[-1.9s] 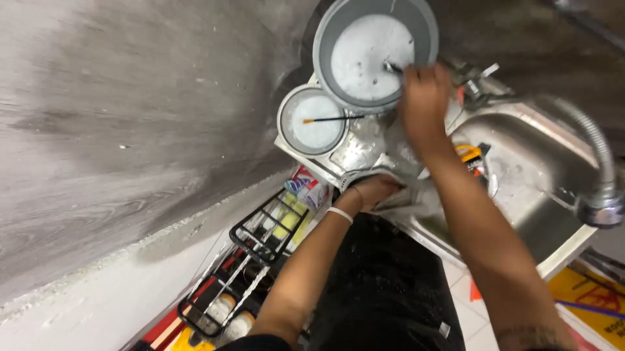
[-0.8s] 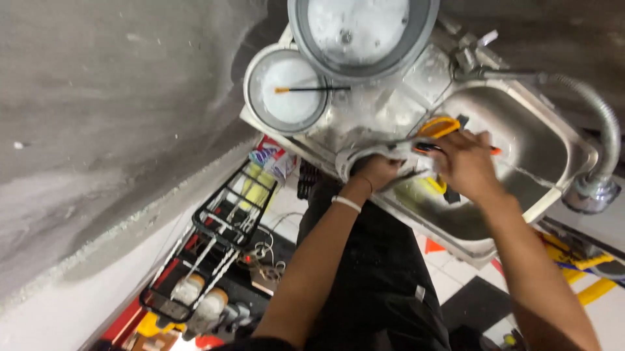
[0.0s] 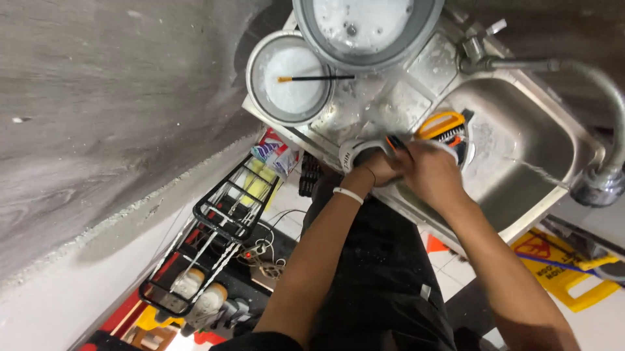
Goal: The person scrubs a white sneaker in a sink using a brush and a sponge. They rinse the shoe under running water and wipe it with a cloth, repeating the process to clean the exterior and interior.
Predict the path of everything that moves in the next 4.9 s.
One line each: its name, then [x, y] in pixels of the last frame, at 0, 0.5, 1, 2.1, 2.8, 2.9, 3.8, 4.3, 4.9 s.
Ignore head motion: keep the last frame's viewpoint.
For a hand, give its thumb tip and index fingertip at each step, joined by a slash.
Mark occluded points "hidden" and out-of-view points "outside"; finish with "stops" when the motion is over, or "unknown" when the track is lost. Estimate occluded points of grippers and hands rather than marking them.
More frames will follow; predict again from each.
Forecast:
slim black and orange brush: [397, 145] [402, 139] [412, 163] [418, 163] [422, 136] [422, 165] [426, 162] [423, 157] [427, 166]
left hand: [410, 172]/[403, 166] [426, 163]/[414, 151] [398, 172]/[390, 171] [407, 181]/[400, 179] [414, 174]/[407, 176] [414, 176]/[408, 175] [407, 168]/[407, 171] [408, 171]/[412, 172] [410, 169]/[416, 167]
right hand: [397, 153]/[407, 160] [402, 146]/[411, 150] [411, 162]/[419, 167] [415, 165]/[422, 175] [418, 141]/[424, 147] [418, 168]/[425, 176] [425, 166]/[431, 174] [422, 157]/[427, 164] [423, 163]/[431, 174]

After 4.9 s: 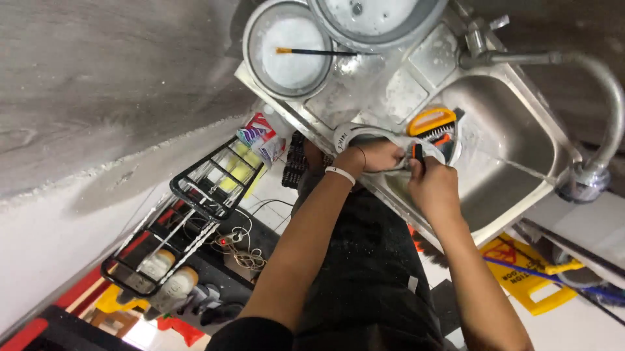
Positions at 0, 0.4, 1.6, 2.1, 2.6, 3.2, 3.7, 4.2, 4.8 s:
white sneaker: [391, 148] [386, 145] [389, 145] [391, 149] [390, 146] [389, 149] [388, 148] [371, 146] [369, 128]
slim black and orange brush: [418, 155] [420, 145] [425, 140] [432, 159] [436, 153] [431, 166] [431, 158] [461, 134] [411, 15]
left hand: [400, 159]/[404, 159] [398, 163]/[402, 165] [404, 151]/[409, 148] [411, 155]/[400, 164] [413, 158]/[394, 166] [411, 161]/[392, 166] [409, 162]/[401, 162] [381, 163]/[378, 155] [396, 108]/[399, 113]
right hand: [415, 152]/[422, 163] [416, 145]/[423, 156] [422, 144]/[428, 145] [431, 170]/[433, 172] [435, 165]/[438, 169] [430, 174]/[432, 177] [430, 152]/[431, 158] [461, 146]/[463, 135] [404, 18]/[406, 14]

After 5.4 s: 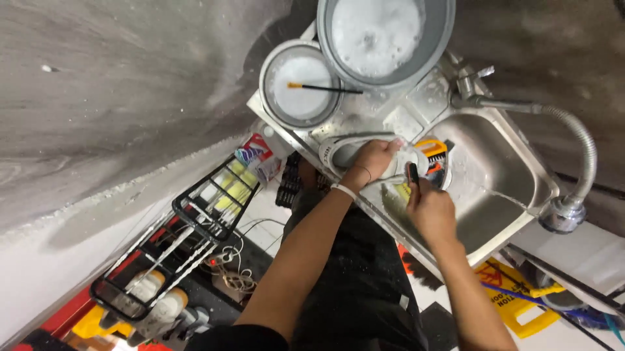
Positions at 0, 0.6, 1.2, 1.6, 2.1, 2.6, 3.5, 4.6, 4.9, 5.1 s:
white sneaker: [375, 158] [370, 160] [373, 159] [375, 162] [373, 162] [375, 162] [378, 163] [383, 167] stops
slim black and orange brush: [412, 175] [406, 161] [405, 159] [415, 177] [412, 166] [412, 178] [409, 180] [423, 181] [422, 189] [413, 191]
left hand: [400, 140]/[398, 152] [392, 144]/[397, 153] [399, 143]/[399, 153] [402, 151]/[399, 164] [402, 142]/[397, 169] [408, 144]/[389, 164] [412, 147]/[389, 176] [418, 157]/[394, 171] stops
right hand: [412, 187]/[416, 193] [406, 170]/[415, 173] [406, 169]/[417, 175] [418, 185]/[429, 189] [420, 181]/[426, 179] [423, 185]/[428, 186] [416, 186]/[425, 183] [426, 184]/[443, 184] [427, 192]/[435, 192] [416, 193]/[432, 198]

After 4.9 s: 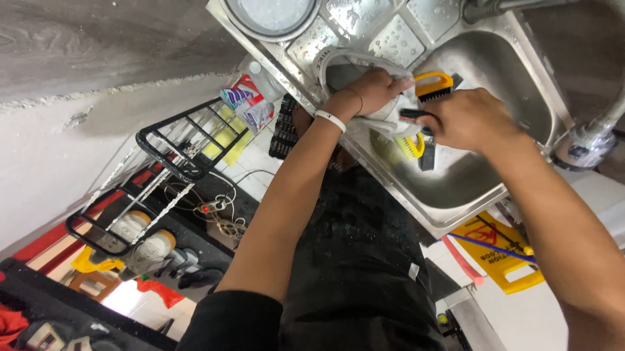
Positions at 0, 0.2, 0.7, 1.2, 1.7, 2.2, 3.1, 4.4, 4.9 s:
white sneaker: [371, 92] [371, 87] [371, 88] [379, 87] [381, 93] [389, 86] [398, 73] [399, 72] [388, 90]
slim black and orange brush: [413, 114] [399, 114] [413, 117] [416, 114] [412, 135] [444, 146] stops
yellow scrub brush: [410, 145] [410, 145] [410, 145] [410, 145] [410, 145] [410, 145] [449, 104] [379, 90] [380, 84]
left hand: [415, 77]/[383, 94] [415, 75]/[384, 94] [408, 74]/[385, 101] [421, 69]/[400, 93] [412, 73]/[401, 95] [420, 62]/[401, 70] [399, 58]/[397, 54] [384, 47]/[393, 72] [406, 39]/[404, 80]
right hand: [420, 121]/[431, 123] [406, 122]/[425, 129] [419, 130]/[429, 129] [418, 131]/[433, 136] [413, 146]/[416, 159] [447, 159]/[445, 161] [437, 109]/[464, 103] [368, 107]/[357, 90] [363, 97]/[345, 84]

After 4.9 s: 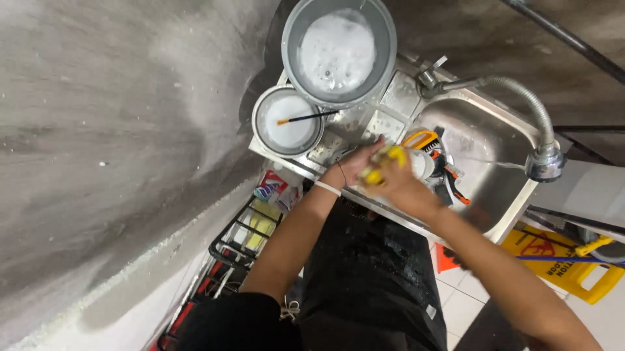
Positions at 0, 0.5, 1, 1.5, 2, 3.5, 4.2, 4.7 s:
white sneaker: [391, 166] [388, 167] [387, 164] [393, 163] [377, 176] [374, 154] [359, 174] [359, 182]
yellow scrub brush: [384, 167] [390, 169] [386, 165] [392, 181] [393, 176] [431, 135] [337, 57] [389, 152]
left hand: [390, 132]/[399, 155] [387, 126]/[388, 134] [388, 134]/[400, 155] [381, 140]/[397, 154] [391, 145]/[400, 166] [399, 158]/[387, 145] [388, 134]/[373, 131] [399, 132]/[391, 143]
right hand: [375, 179]/[359, 174] [381, 176]/[374, 161] [385, 157]/[391, 145] [409, 173]/[393, 161] [379, 191]/[383, 178] [422, 143]/[444, 119] [325, 69]/[332, 42] [374, 161]/[387, 146]

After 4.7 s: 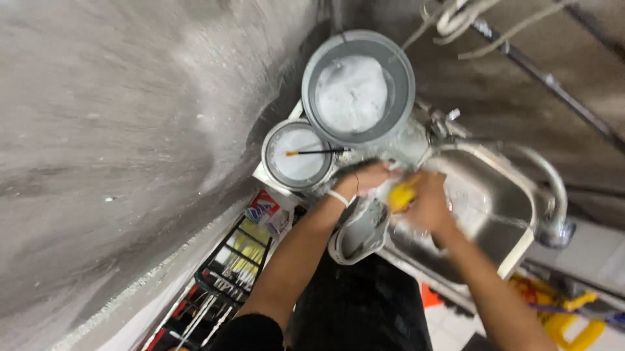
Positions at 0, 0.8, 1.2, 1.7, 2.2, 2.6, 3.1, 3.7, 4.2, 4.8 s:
white sneaker: [365, 220] [365, 228] [372, 218] [380, 222] [382, 218] [376, 205] [381, 197] [393, 212] [382, 210] [397, 218]
yellow scrub brush: [400, 196] [389, 203] [404, 175] [440, 181] [444, 190] [435, 214] [433, 234] stops
white brush with dark bristles: [442, 235] [442, 235] [442, 235] [442, 235] [442, 235] [446, 217] [452, 197] [454, 189] [484, 221] [440, 190]
left hand: [411, 176]/[401, 184] [403, 172]/[402, 184] [406, 154]/[406, 169] [405, 193]/[406, 194] [403, 195]/[410, 188] [381, 175]/[383, 162] [369, 207]/[362, 198] [404, 233]/[382, 204] [394, 238]/[378, 199] [418, 244]/[411, 203]
right hand: [387, 204]/[401, 190] [387, 220]/[400, 171] [385, 227]/[393, 186] [426, 191]/[433, 179] [434, 190]/[440, 184] [427, 209]/[434, 214] [443, 211]/[449, 203] [447, 203]/[461, 197] [478, 229]/[481, 233] [455, 202]/[445, 198]

